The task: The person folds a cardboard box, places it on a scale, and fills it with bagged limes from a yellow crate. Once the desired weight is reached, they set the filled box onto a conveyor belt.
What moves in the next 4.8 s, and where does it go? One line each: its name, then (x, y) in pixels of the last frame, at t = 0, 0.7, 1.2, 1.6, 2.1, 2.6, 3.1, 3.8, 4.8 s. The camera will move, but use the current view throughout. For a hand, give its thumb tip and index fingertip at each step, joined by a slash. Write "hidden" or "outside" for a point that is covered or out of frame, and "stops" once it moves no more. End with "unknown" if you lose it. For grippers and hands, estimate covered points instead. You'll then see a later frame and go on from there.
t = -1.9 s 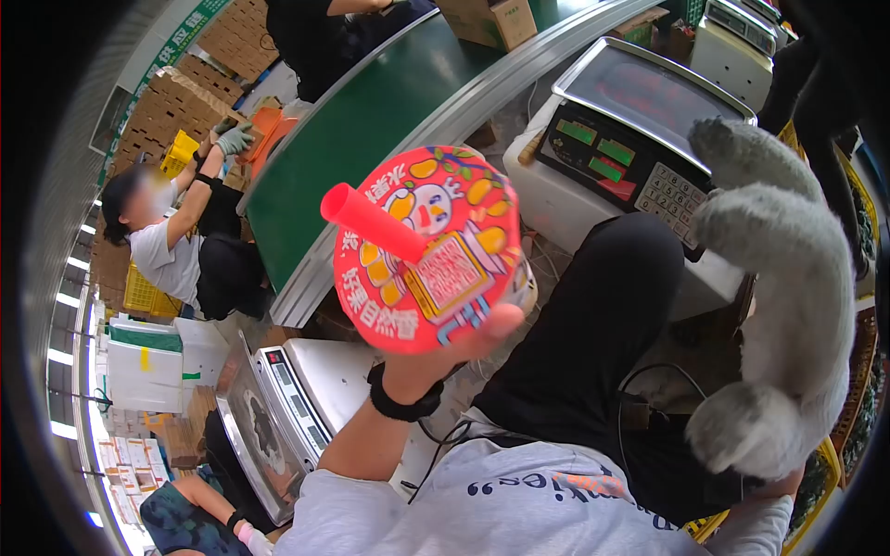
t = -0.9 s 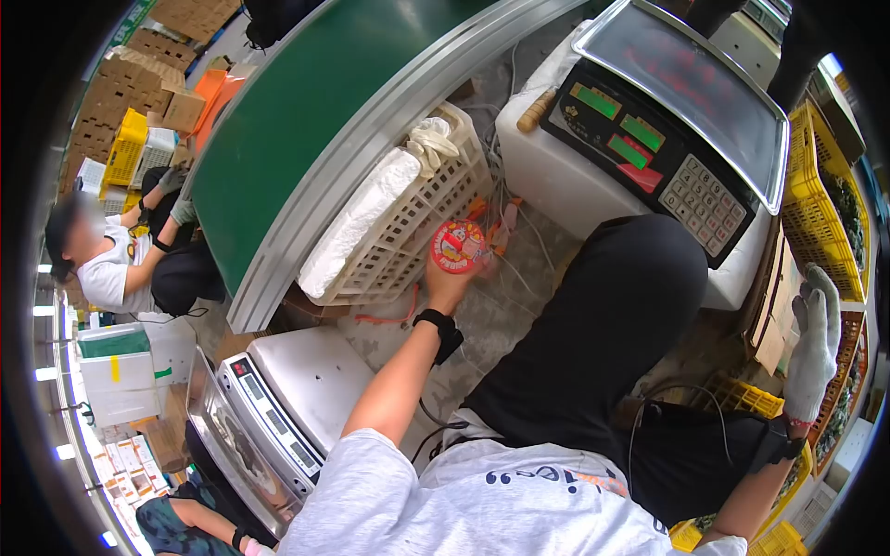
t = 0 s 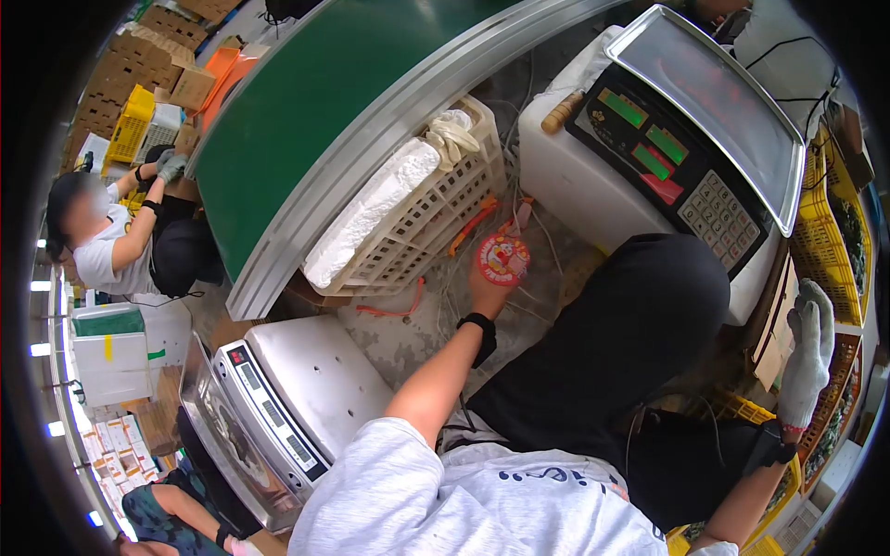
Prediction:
red-lidded drink cup with straw: (502, 259) (469, 241) (501, 248) stops
green-printed cardboard box: hidden (784, 329) (784, 329) (785, 337) (787, 318) (784, 322) (826, 349) (803, 357) (788, 346)
green-printed cardboard box: hidden hidden (769, 296) (769, 296) (769, 296) (747, 298) (760, 265) stops
stack of flattened cardboard boxes: (772, 322) (772, 322) (772, 322) (772, 322) (788, 300) (746, 284) (791, 302) stops
left hand: (526, 272)/(500, 244) (494, 256)/(470, 222) (528, 308)/(515, 324) (774, 379)/(758, 333) (769, 343)/(772, 320) (747, 321)/(721, 301) (823, 331)/(800, 294) (839, 325)/(828, 263) (792, 372)/(822, 314)
right hand: (812, 322)/(812, 294) (851, 334)/(849, 311) unknown

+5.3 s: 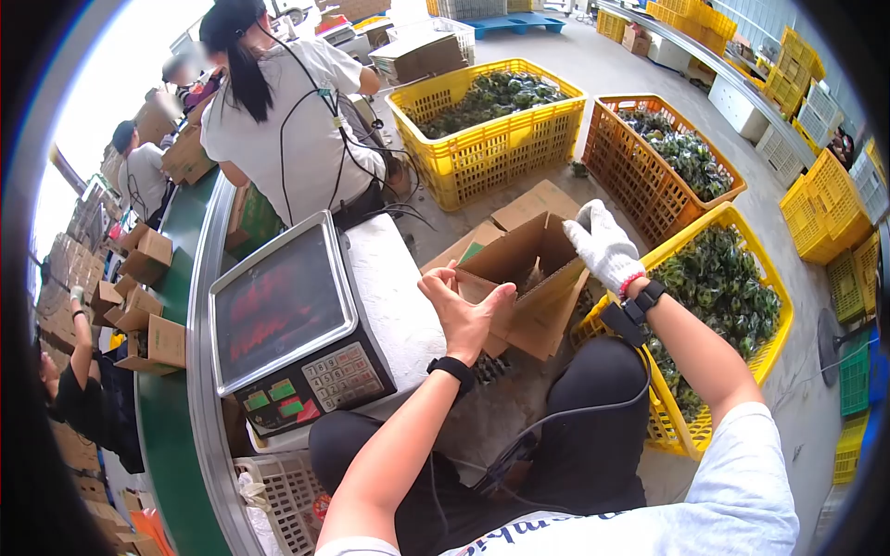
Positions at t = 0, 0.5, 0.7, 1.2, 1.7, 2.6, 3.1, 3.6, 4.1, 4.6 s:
green-printed cardboard box: (517, 285) (521, 276) (524, 275) (535, 279) (539, 275) (637, 229) (701, 294) (697, 292) (683, 232) (601, 241)
handful of bagged limes: hidden hidden hidden hidden hidden hidden (717, 320) (707, 315) (661, 293) (576, 257)
left hand: (516, 287)/(454, 270) (510, 302)/(484, 272) (520, 299)/(478, 264) (518, 318)/(504, 278) (547, 320)/(521, 244) (599, 212)/(603, 231) (706, 295)/(667, 248) (701, 281)/(660, 247) (644, 204)/(660, 234) (522, 226)/(562, 239)
right hand: (570, 226)/(583, 223) (559, 277)/(565, 256) (546, 275)/(558, 242) (561, 277)/(556, 237) (568, 281)/(548, 257) (730, 325)/(743, 337) (725, 310)/(722, 318) (718, 303)/(706, 298) (795, 252)/(762, 243) (669, 277)/(690, 272)

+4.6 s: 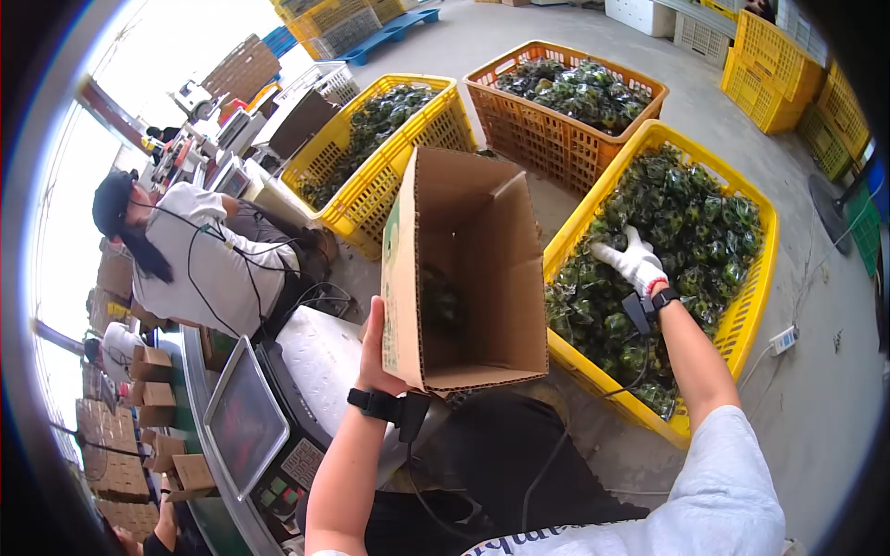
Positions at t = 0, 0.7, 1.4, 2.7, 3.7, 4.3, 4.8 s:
green-printed cardboard box: (463, 271) (469, 300) (449, 338) (393, 315) (222, 391) (224, 391) (218, 420)
handful of bagged limes: (609, 243) (612, 303) hidden hidden hidden hidden hidden
handful of bagged limes: hidden hidden (610, 286) (366, 333) hidden hidden hidden
left hand: (367, 302)/(414, 293) (382, 332)/(433, 324) (399, 340)/(425, 351) (335, 391)/(388, 362) (213, 475)/(215, 435) (239, 448)/(256, 419) (245, 445)/(270, 432)
right hand: (594, 249)/(626, 226) (595, 324)/(600, 285) (625, 255)/(582, 271) (550, 306)/(569, 273) (175, 339)/(183, 321) (185, 460)/(175, 425) (196, 467)/(177, 450)

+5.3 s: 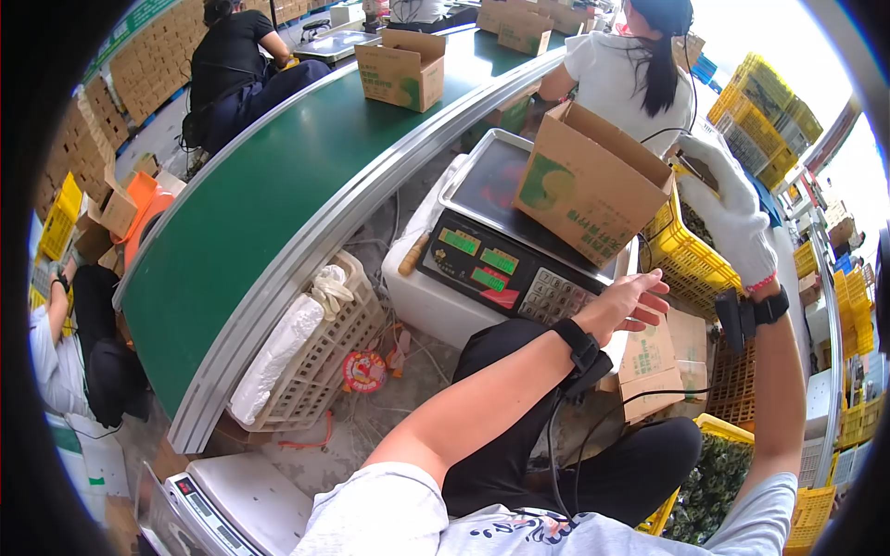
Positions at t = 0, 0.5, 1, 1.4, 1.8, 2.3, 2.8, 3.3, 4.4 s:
bagged lime: hidden hidden (694, 444) (696, 439) (735, 383) (682, 157) hidden hidden hidden
left hand: (657, 270)/(664, 293) (663, 274)/(668, 296) (663, 275)/(669, 296) (666, 277)/(671, 300) (664, 274)/(670, 298) (661, 269)/(668, 293) (676, 276)/(680, 305) (586, 175)/(583, 176) (538, 147)/(538, 156)
right hand: (688, 185)/(687, 147) (738, 364)/(735, 369) (685, 444)/(691, 444) (687, 441)/(697, 431) (742, 393)/(738, 376) (712, 168)/(697, 151) (718, 238)/(708, 227) (640, 213)/(672, 176) (641, 206)/(651, 193)

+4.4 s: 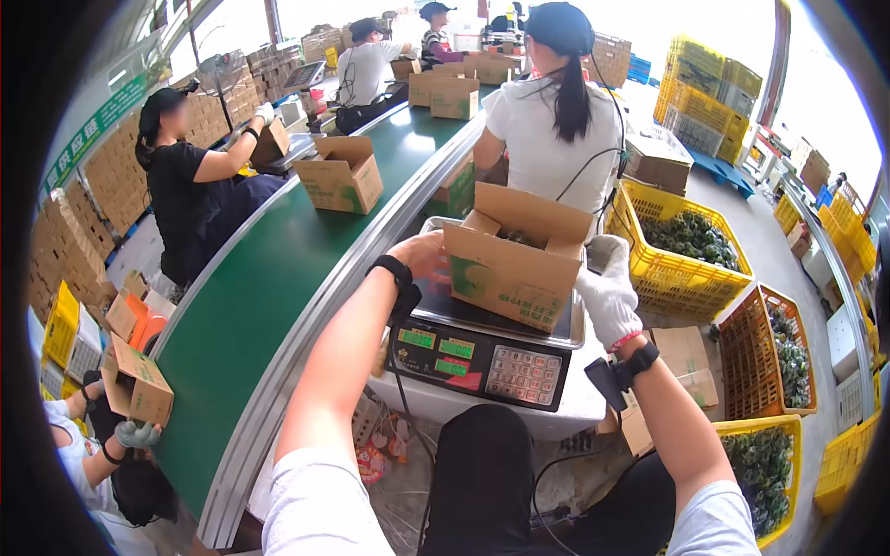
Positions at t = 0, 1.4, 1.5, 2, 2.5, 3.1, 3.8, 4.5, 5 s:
green-printed cardboard box: (517, 259) (247, 270) (249, 271) (258, 279) (258, 279) (258, 279) (258, 279) (258, 279) hidden
green-printed cardboard box: (640, 414) (645, 386) (645, 386) (662, 379) (650, 386) (668, 377) (674, 380) (671, 382) (671, 374)
left hand: (463, 232)/(470, 237) (240, 252)/(246, 279) (242, 256)/(242, 280) (631, 382)/(619, 373) (674, 350)/(635, 332) (659, 384)/(641, 330) (667, 370)/(666, 336) (670, 391)/(663, 381) (659, 365)/(673, 309)
right hand: (568, 265)/(579, 244) (624, 449)/(645, 400) (630, 442)/(644, 398) (689, 381)/(686, 367) (673, 423)/(669, 386) (711, 369)/(712, 376) (716, 377)/(717, 377) (694, 373)/(696, 375) (684, 381)/(709, 359)

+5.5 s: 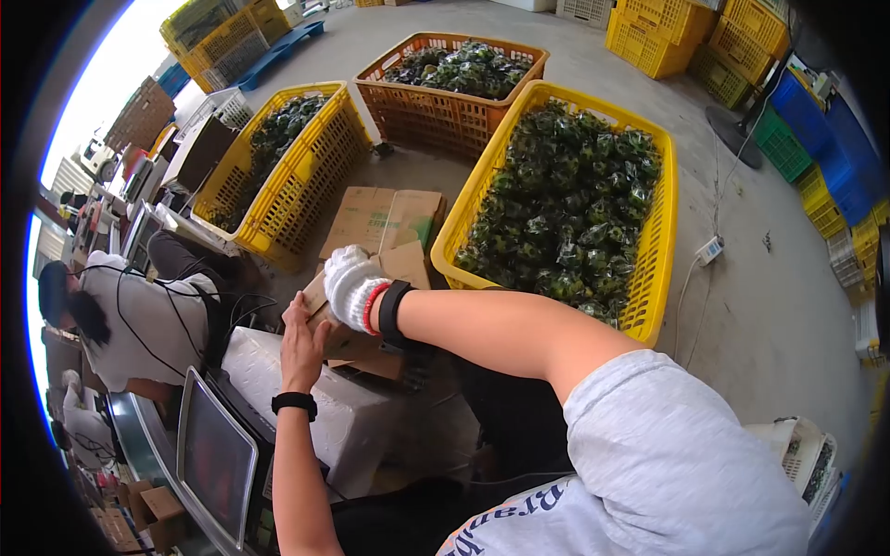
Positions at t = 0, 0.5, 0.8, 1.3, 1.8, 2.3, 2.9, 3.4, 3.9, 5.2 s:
green-printed cardboard box: (345, 313) (351, 298) (404, 199) (551, 193) (567, 200) (567, 200) (564, 204) (558, 210) (561, 210) (163, 494)
handful of bagged limes: hidden hidden (634, 141) (625, 140) (619, 138) (596, 161) hidden hidden hidden hidden
left hand: (334, 325)/(302, 293) (339, 324)/(301, 275) (350, 209)/(343, 199) (540, 178)/(489, 197) (553, 195)/(517, 226) (550, 198)/(518, 224) (545, 203)/(516, 226) (536, 206)/(502, 233) (542, 208)/(503, 234) (204, 528)/(187, 468)
right hand: (344, 303)/(343, 282) (522, 166)/(535, 157) (625, 145)/(643, 141) (621, 133)/(632, 129) (621, 130)/(619, 128) (607, 142)/(595, 158) (573, 173)/(567, 171) (600, 159)/(615, 155) (585, 190)/(590, 179) (147, 492)/(135, 489)

